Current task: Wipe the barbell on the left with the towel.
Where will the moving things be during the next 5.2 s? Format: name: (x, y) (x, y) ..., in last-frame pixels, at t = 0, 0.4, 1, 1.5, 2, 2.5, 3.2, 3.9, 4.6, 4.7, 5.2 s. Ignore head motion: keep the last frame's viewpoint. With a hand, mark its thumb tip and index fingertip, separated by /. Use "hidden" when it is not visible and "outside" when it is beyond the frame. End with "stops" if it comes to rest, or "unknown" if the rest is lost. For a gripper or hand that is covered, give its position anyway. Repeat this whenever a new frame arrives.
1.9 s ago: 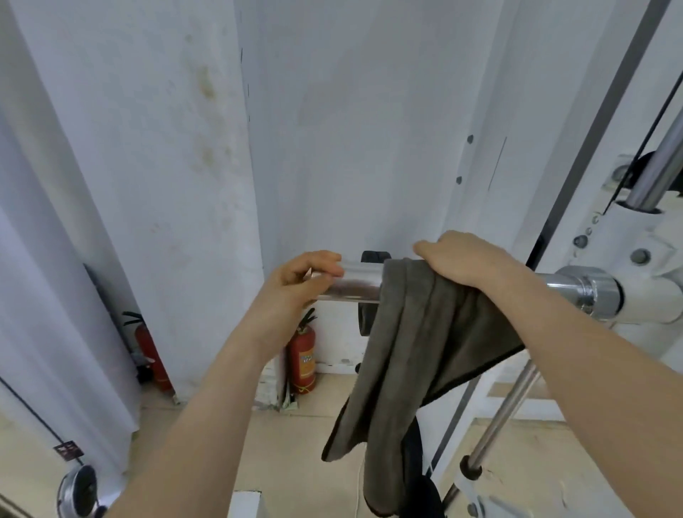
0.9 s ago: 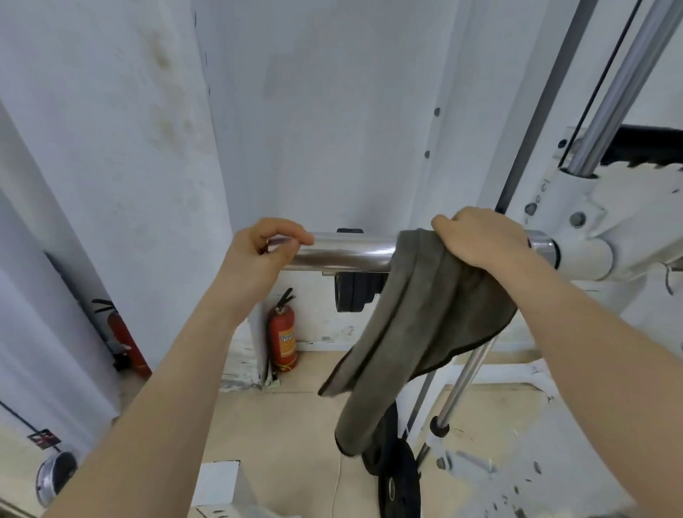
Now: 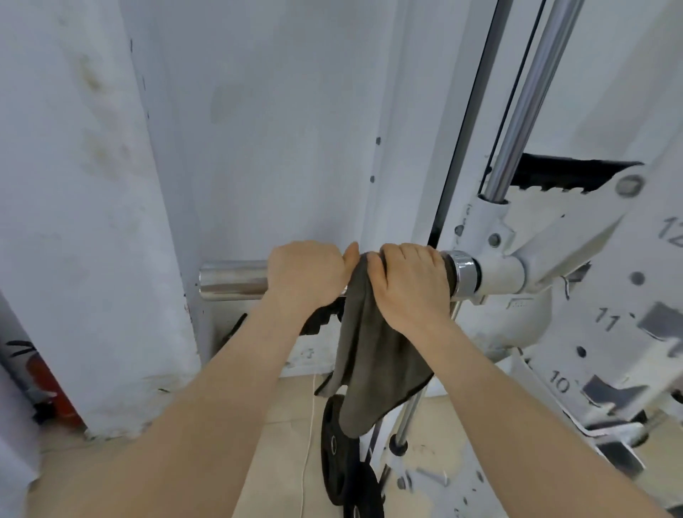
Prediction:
gray and green towel: (379, 347) (396, 362) (429, 254) (426, 343) (422, 309) (415, 347) (303, 347) (366, 325) (429, 319) (426, 311) (428, 340)
left hand: (350, 244)/(323, 275) (338, 228)/(323, 260) (354, 267)/(346, 266) (383, 250)/(359, 281) (392, 231)/(366, 255) (382, 237)/(367, 256) (305, 235)/(294, 266) (307, 253)/(300, 267) (396, 267)/(378, 282) (400, 253)/(378, 279) (391, 262)/(385, 265)
right hand: (374, 253)/(384, 267) (364, 238)/(381, 268) (473, 153)/(477, 157) (396, 244)/(407, 261) (417, 224)/(430, 251) (431, 239)/(434, 267) (298, 254)/(311, 270) (395, 239)/(405, 265) (440, 238)/(447, 254) (428, 246)/(437, 255) (449, 270)/(463, 246)

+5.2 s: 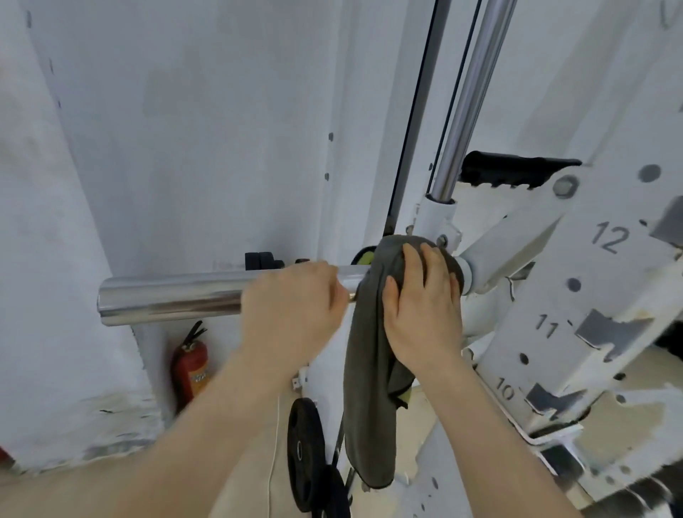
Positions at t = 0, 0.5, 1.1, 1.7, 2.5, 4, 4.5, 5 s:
gray and green towel: (376, 352) (284, 351) (189, 385) (183, 386) (180, 385) (221, 464) (171, 400) (250, 320)
left hand: (331, 272)/(327, 275) (246, 304)/(251, 281) (127, 319)/(129, 275) (110, 273)/(134, 277) (123, 254)/(144, 298) (84, 341)/(130, 335) (201, 265)/(177, 284) (343, 252)/(327, 268)
right hand: (395, 277)/(410, 250) (269, 264)/(274, 270) (141, 295)/(167, 271) (139, 336)/(155, 283) (163, 326)/(167, 276) (310, 348)/(318, 331) (286, 336)/(302, 285) (353, 303)/(354, 247)

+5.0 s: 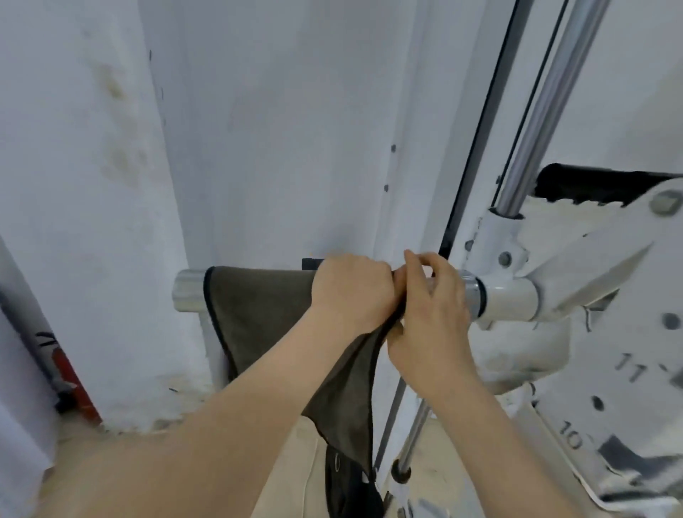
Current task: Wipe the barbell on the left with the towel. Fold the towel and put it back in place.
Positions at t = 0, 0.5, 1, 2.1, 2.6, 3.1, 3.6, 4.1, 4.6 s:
gray and green towel: (299, 320) (369, 332) (390, 305) (522, 338) (409, 340) (289, 343) (271, 329) outside outside
left hand: (394, 262)/(376, 277) (451, 335)/(463, 315) (500, 288)/(466, 273) (413, 260)/(389, 284) unknown
right hand: (401, 316)/(406, 258) (442, 343)/(431, 341) (486, 335)/(449, 340) (459, 269)/(488, 269) unknown

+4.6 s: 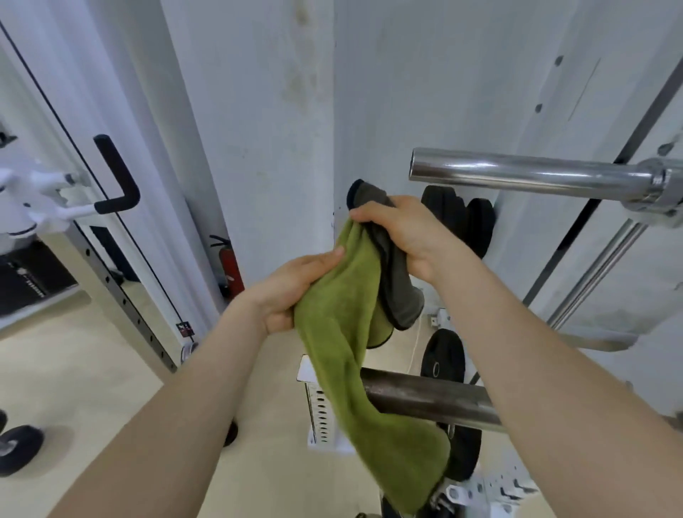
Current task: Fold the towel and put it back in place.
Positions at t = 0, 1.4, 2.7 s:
gray and green towel: (352, 320) (254, 362) (309, 368)
left hand: (345, 256)/(359, 274) (213, 370)/(211, 364) (301, 392)/(309, 371)
right hand: (348, 219)/(354, 221) (308, 326)/(304, 319) (316, 395)/(328, 374)

